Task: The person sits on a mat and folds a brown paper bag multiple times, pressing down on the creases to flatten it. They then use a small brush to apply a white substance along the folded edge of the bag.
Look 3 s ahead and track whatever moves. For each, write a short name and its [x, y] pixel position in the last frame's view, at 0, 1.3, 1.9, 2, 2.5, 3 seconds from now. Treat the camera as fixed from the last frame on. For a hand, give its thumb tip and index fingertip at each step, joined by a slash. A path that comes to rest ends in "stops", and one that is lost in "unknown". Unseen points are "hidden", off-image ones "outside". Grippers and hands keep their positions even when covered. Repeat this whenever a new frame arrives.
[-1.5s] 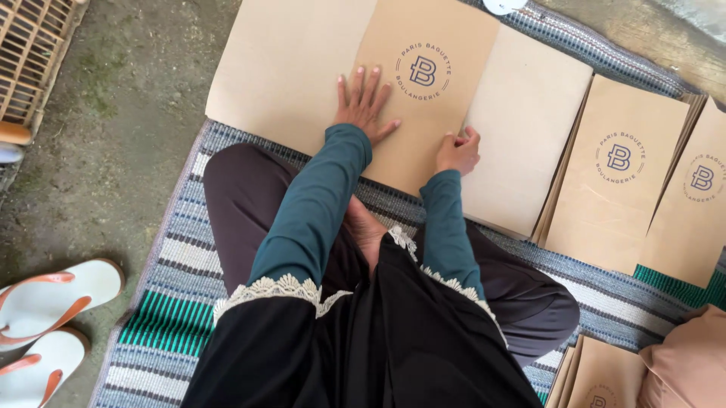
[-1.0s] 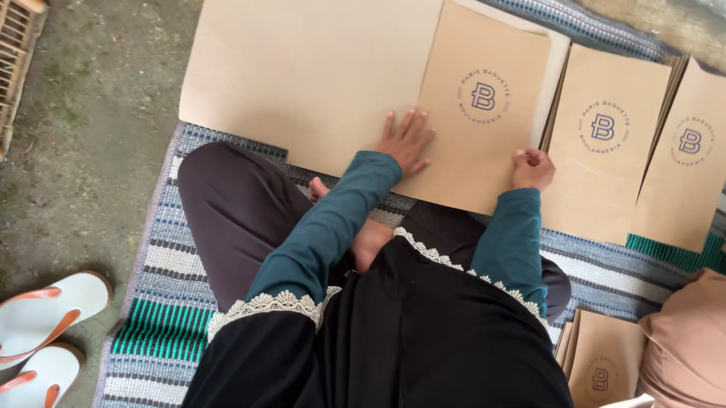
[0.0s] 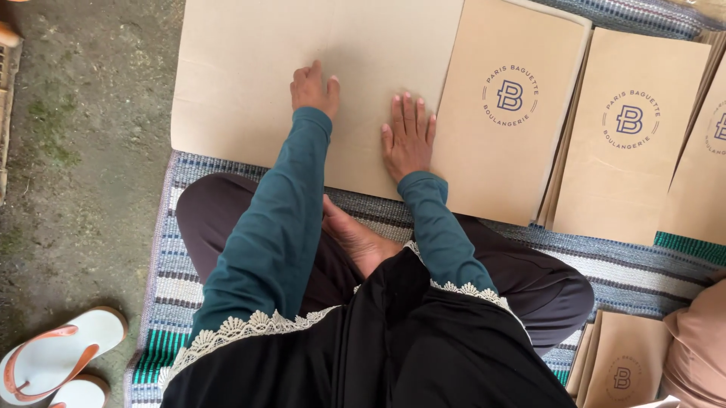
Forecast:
brown paper bag with logo: [488, 108] [463, 103] [465, 108] [466, 107] [477, 108] [470, 105]
left hand: [333, 77]/[318, 61] [326, 50]/[321, 51] [371, 68]/[381, 54] [370, 63]/[387, 47] [427, 98]/[426, 65] [421, 103]/[415, 65]
right hand: [385, 125]/[397, 96] [383, 122]/[392, 92] [385, 123]/[391, 91] [384, 122]/[390, 91] [438, 87]/[432, 73] [433, 95]/[449, 70]

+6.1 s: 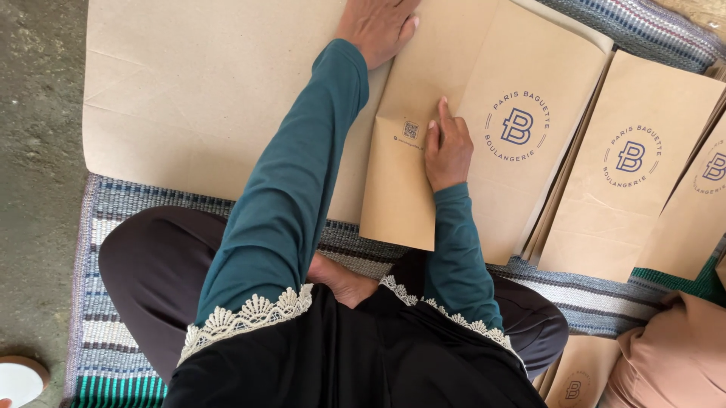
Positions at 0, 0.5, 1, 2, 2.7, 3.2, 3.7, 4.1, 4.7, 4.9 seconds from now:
brown paper bag with logo: [476, 127] [479, 130] [485, 132] [550, 164] [457, 162] [411, 209] [412, 194] [447, 197] [446, 176] [446, 175]
right hand: [436, 122]/[445, 98] [438, 123]/[443, 99] [445, 119]/[453, 94] [504, 189]/[539, 166] [420, 185]/[434, 148] [365, 328]/[394, 281] [417, 306]/[406, 283] [469, 266]/[477, 241] [472, 247]/[489, 243] [469, 253]/[490, 250]

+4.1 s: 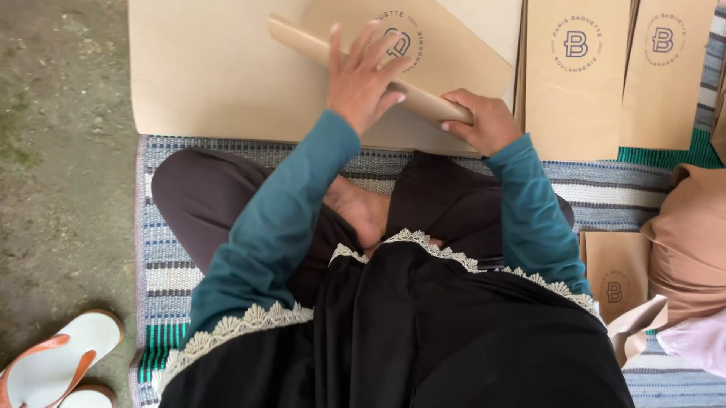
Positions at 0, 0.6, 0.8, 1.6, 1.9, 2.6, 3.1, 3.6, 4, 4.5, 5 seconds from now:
brown paper bag with logo: [406, 66] [403, 55] [402, 52] [409, 55] [410, 53] [408, 53] [405, 58] [409, 59] [403, 59] [407, 56] [406, 50]
left hand: [398, 97]/[405, 60] [415, 99]/[415, 91] [432, 103]/[434, 103] [445, 112]/[443, 114] [452, 114]/[454, 114] [447, 109]/[443, 113] [403, 86]/[400, 92] [377, 73]/[376, 64] [367, 63]/[361, 61] [346, 57]/[349, 51] [345, 60]/[350, 48]
right hand: [444, 126]/[443, 101] [441, 110]/[452, 99] [438, 110]/[453, 100] [462, 118]/[471, 117] [476, 121]/[482, 115] [494, 124]/[492, 119] [496, 129]/[497, 113] [461, 103]/[458, 107] [458, 112]/[458, 107] [399, 81]/[393, 74] [364, 62]/[365, 62]

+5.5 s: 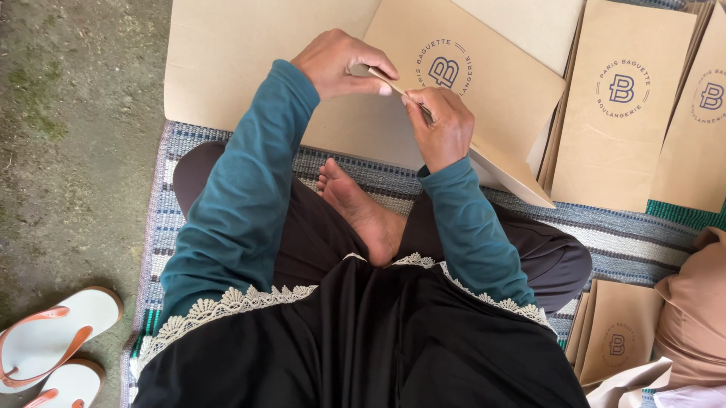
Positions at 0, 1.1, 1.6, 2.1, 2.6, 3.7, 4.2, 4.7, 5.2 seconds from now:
brown paper bag with logo: [451, 86] [446, 89] [441, 85] [437, 83] [439, 86] [405, 82] [448, 74] [448, 77] [443, 76]
left hand: [387, 85]/[393, 79] [378, 78]/[368, 83] [364, 58]/[360, 62] [404, 133]/[414, 127] [341, 64]/[343, 70] [341, 101]/[322, 58] [389, 74]/[382, 35] [399, 84]/[387, 38] [414, 61]/[405, 20]
right hand: [409, 95]/[409, 101] [386, 92]/[383, 100] [450, 141]/[447, 146] [467, 158]/[467, 165] [470, 168]/[469, 167] [358, 157]/[364, 120] [402, 113]/[412, 82] [402, 175]/[411, 116] [424, 109]/[430, 76]

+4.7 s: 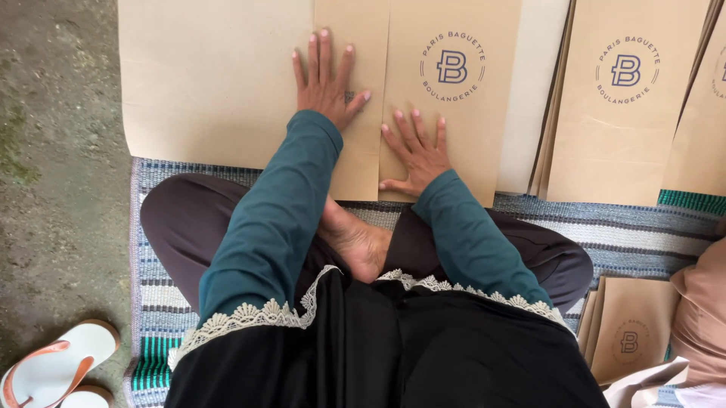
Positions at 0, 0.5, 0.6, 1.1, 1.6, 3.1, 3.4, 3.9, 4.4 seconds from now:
brown paper bag with logo: [417, 86] [413, 83] [412, 83] [412, 83] [401, 56] [383, 58] stops
left hand: [369, 95]/[350, 48] [382, 69]/[367, 26] [382, 69]/[367, 26] [384, 66]/[362, 31] [296, 38]/outside [371, 75]/[371, 40] [379, 80]/[380, 43] stops
right hand: [379, 192]/[384, 129] [398, 120]/[401, 85] [396, 92]/[405, 55] [388, 90]/[396, 53] outside outside outside outside outside

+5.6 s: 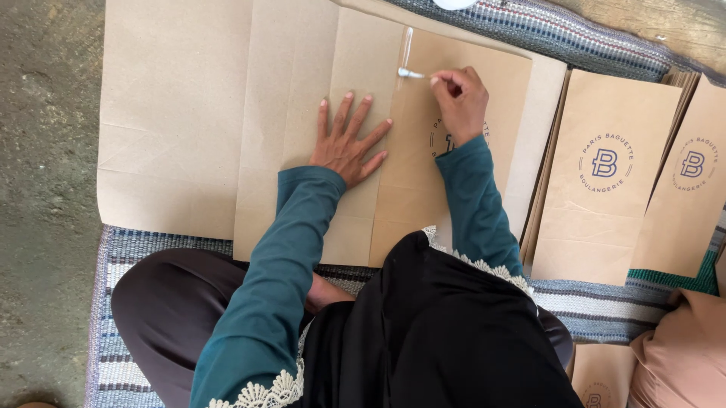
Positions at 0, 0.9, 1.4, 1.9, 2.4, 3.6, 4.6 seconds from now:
small glue brush: [416, 75] [427, 38] [417, 92] [425, 53] [425, 48] [419, 85] [417, 90]
right hand: [435, 78]/[432, 77] [445, 51]/[444, 44] [438, 95]/[434, 93] [441, 60]/[441, 54] [441, 60]/[440, 54] [436, 90]/[431, 85] [438, 93]/[432, 91]

